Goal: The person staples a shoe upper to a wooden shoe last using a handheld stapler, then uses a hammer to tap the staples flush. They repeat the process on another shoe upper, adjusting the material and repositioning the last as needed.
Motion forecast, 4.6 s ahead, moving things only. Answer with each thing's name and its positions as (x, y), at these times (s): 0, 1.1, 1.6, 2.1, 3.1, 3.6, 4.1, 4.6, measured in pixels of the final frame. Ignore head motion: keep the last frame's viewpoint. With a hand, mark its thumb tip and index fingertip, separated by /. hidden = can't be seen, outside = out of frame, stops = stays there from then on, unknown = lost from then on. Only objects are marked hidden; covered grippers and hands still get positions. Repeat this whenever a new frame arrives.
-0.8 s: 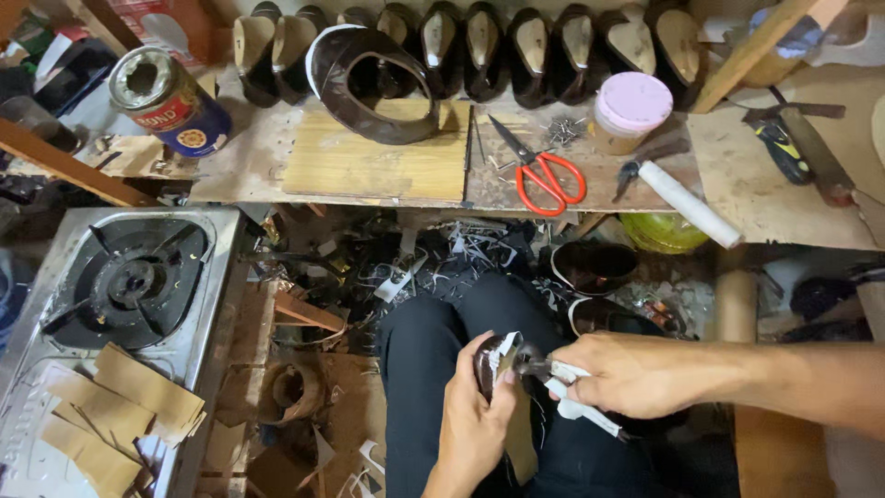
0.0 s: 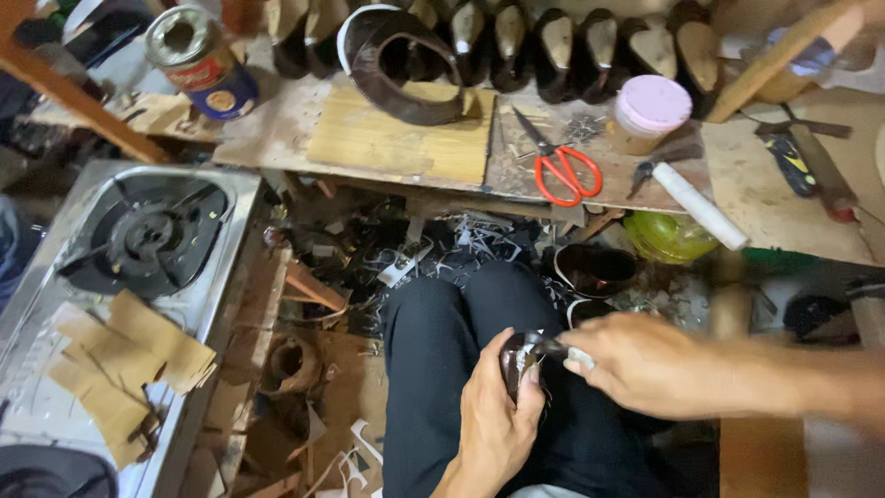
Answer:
shoe last with dark brown upper: (520, 365) (461, 329) (476, 340) (461, 332) (468, 338) (476, 338) (473, 337) (467, 339)
metal pincers with white-wrapped handles: (570, 356) (497, 346) (528, 342) (502, 348) (509, 348) (513, 336) (514, 348) (506, 358)
left hand: (531, 368)/(508, 332) (431, 314)/(445, 288) (484, 350)/(464, 305) (437, 326)/(446, 293) (448, 326)/(448, 293) (471, 353)/(460, 304) (459, 333)/(453, 302) (452, 333)/(449, 304)
right hand: (572, 374)/(561, 353) (514, 353)/(482, 302) (561, 367)/(511, 340) (509, 345)/(476, 297) (516, 357)/(491, 308) (554, 363)/(507, 309) (534, 373)/(497, 323) (514, 374)/(487, 323)

